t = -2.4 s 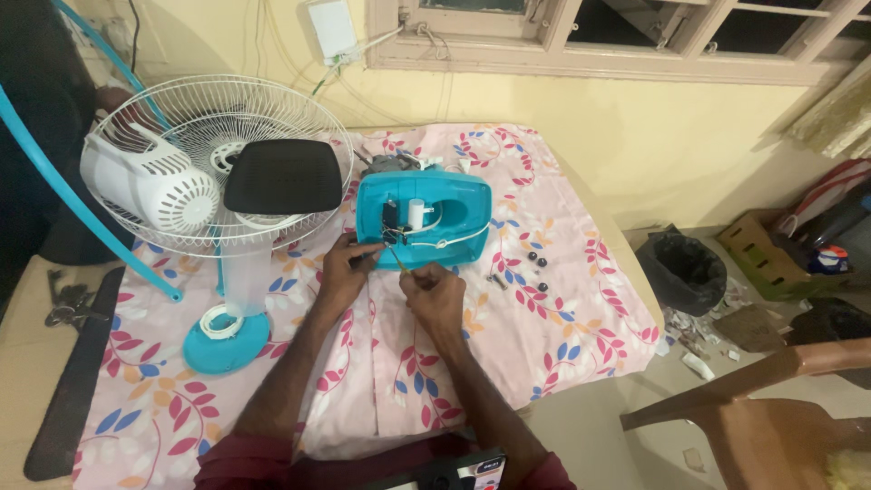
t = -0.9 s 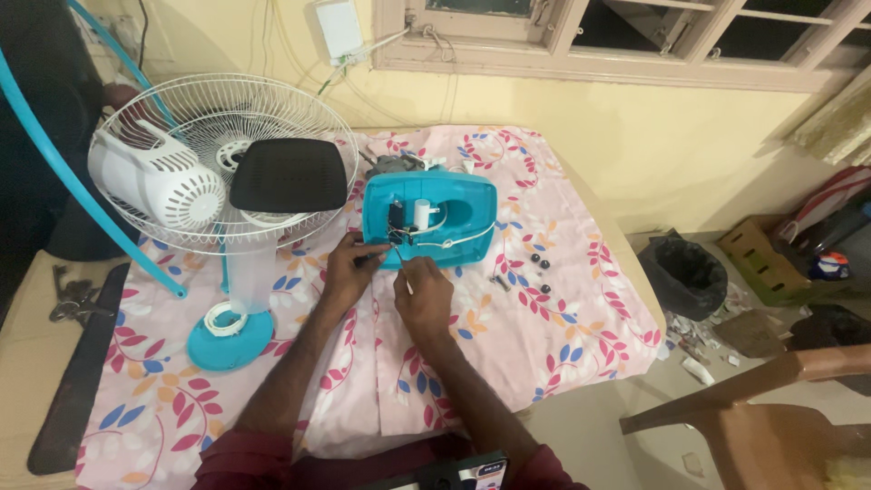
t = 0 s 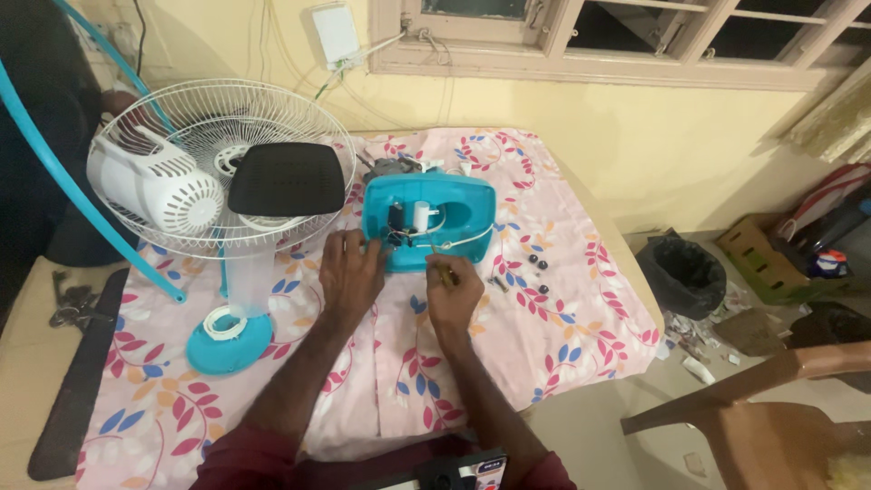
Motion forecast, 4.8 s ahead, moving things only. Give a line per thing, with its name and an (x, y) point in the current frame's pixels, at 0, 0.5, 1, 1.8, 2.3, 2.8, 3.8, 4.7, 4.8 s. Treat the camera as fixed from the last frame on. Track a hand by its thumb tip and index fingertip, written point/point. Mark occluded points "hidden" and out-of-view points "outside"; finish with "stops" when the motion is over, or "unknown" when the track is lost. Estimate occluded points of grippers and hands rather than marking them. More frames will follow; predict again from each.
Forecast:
yellow-handled screwdriver: (445, 271) (437, 273) (431, 277) stops
right hand: (432, 265)/(431, 258) (427, 271)/(424, 263) (421, 274)/(419, 267) (421, 276)/(419, 271) (417, 280)/(415, 276) stops

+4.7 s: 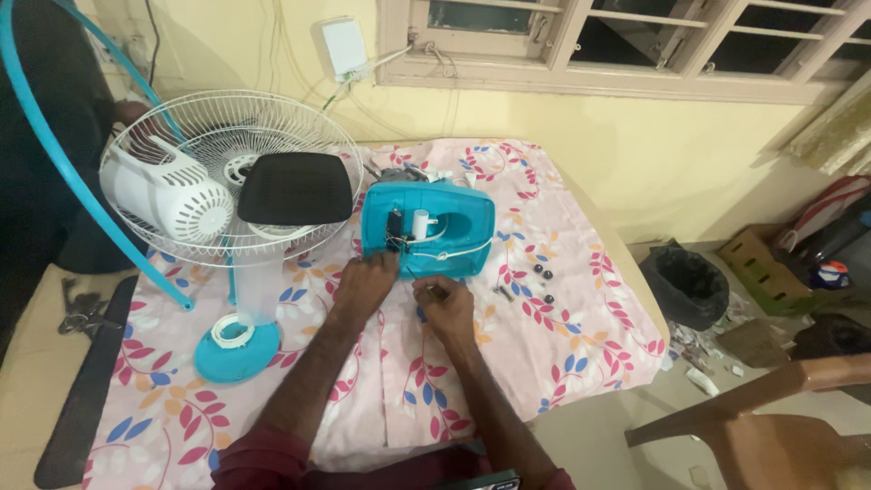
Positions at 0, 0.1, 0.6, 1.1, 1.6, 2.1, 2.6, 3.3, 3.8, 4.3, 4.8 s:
yellow-handled screwdriver: (431, 290) (433, 290) (438, 285) (443, 279) (535, 286) (554, 280) (430, 259) (417, 246) (416, 245) (418, 256) (408, 240)
left hand: (386, 264)/(384, 265) (392, 258)/(383, 268) (407, 282)/(406, 273) (410, 286)/(411, 278) (406, 271)/(392, 276) (402, 270)/(388, 276) (383, 252)/(352, 211) (396, 260)/(372, 224) stops
right hand: (419, 289)/(418, 286) (420, 289)/(418, 284) (422, 280)/(417, 275) (434, 276)/(429, 275) (524, 284)/(525, 281) (540, 269)/(542, 262) (424, 266)/(429, 251) (419, 251)/(419, 255) (418, 246)/(418, 255) (410, 248)/(416, 252) (412, 258)/(401, 243)

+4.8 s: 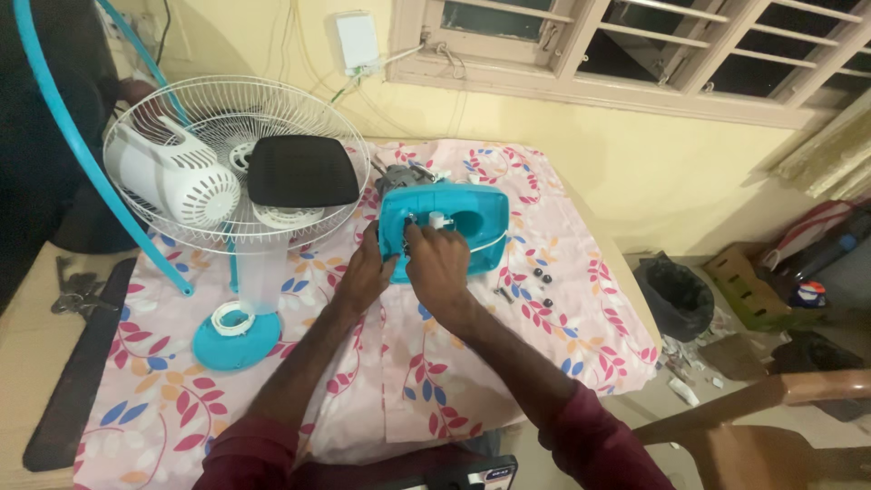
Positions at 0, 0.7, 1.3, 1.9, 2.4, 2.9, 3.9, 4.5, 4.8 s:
right hand: (419, 252)/(410, 236) (422, 242)/(413, 252) (423, 256)/(425, 247) (430, 245)/(424, 237) (416, 241)/(413, 253) (418, 250)/(423, 245) (421, 229)/(434, 248) (428, 243)/(422, 237) (444, 247)/(432, 236)

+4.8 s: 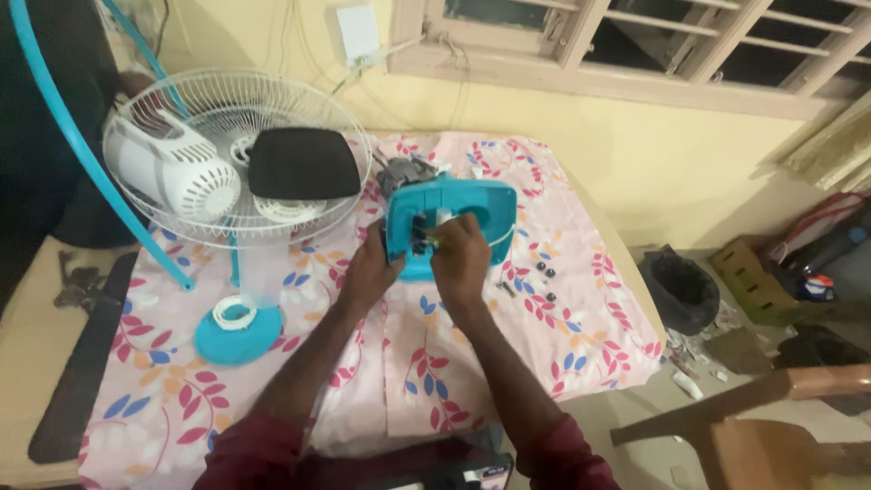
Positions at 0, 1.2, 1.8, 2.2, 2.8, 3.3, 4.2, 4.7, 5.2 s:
right hand: (446, 245)/(434, 233) (438, 237)/(440, 241) (441, 235)/(440, 251) (439, 236)/(439, 253) (435, 236)/(435, 251) (427, 235)/(435, 245) (422, 227)/(441, 223) (428, 227)/(428, 225) (430, 223)/(441, 214)

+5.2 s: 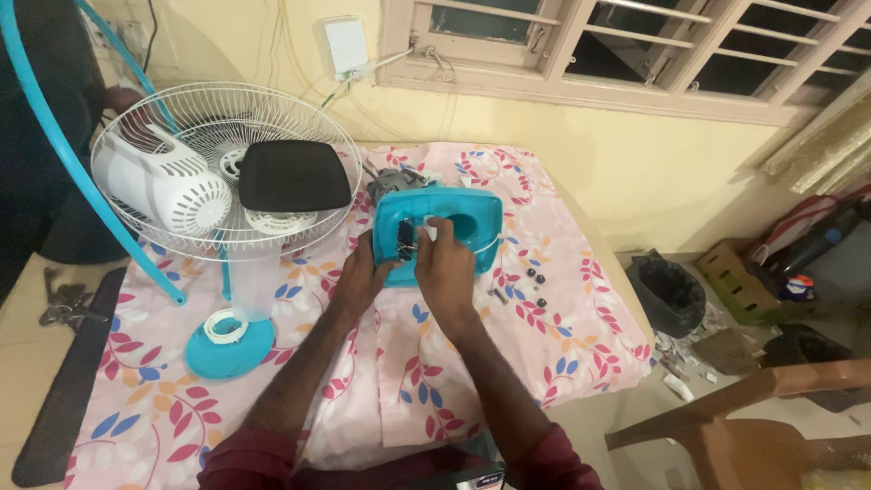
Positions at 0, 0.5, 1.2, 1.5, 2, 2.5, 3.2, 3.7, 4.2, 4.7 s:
right hand: (421, 232)/(431, 223) (409, 239)/(431, 221) (418, 237)/(429, 240) (427, 243)/(438, 230) (431, 251)/(433, 239) (431, 254)/(428, 256) (425, 249)/(428, 257) (413, 239)/(417, 228) (416, 239)/(426, 242) (416, 240)/(432, 238)

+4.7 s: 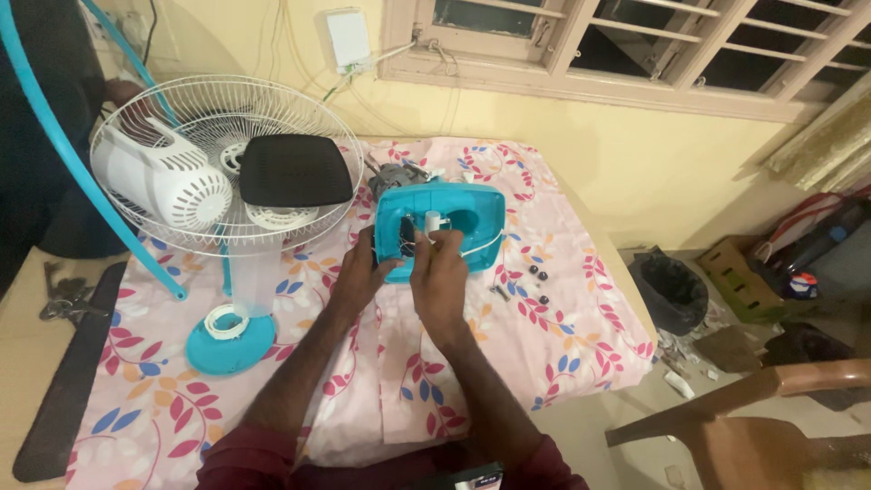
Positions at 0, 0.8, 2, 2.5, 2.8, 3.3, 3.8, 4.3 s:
yellow-handled screwdriver: (421, 238) (432, 247) (424, 243) (426, 243) (434, 251) (430, 247) (432, 250) (446, 235)
left hand: (400, 260)/(381, 231) (389, 246)/(366, 218) (402, 258)/(377, 215) stops
right hand: (419, 238)/(435, 235) (435, 255)/(431, 241) (425, 246)/(429, 246) (426, 247)/(432, 244) (425, 246)/(431, 243) (418, 229)/(433, 234) (424, 250)/(417, 243) (437, 233)/(437, 227)

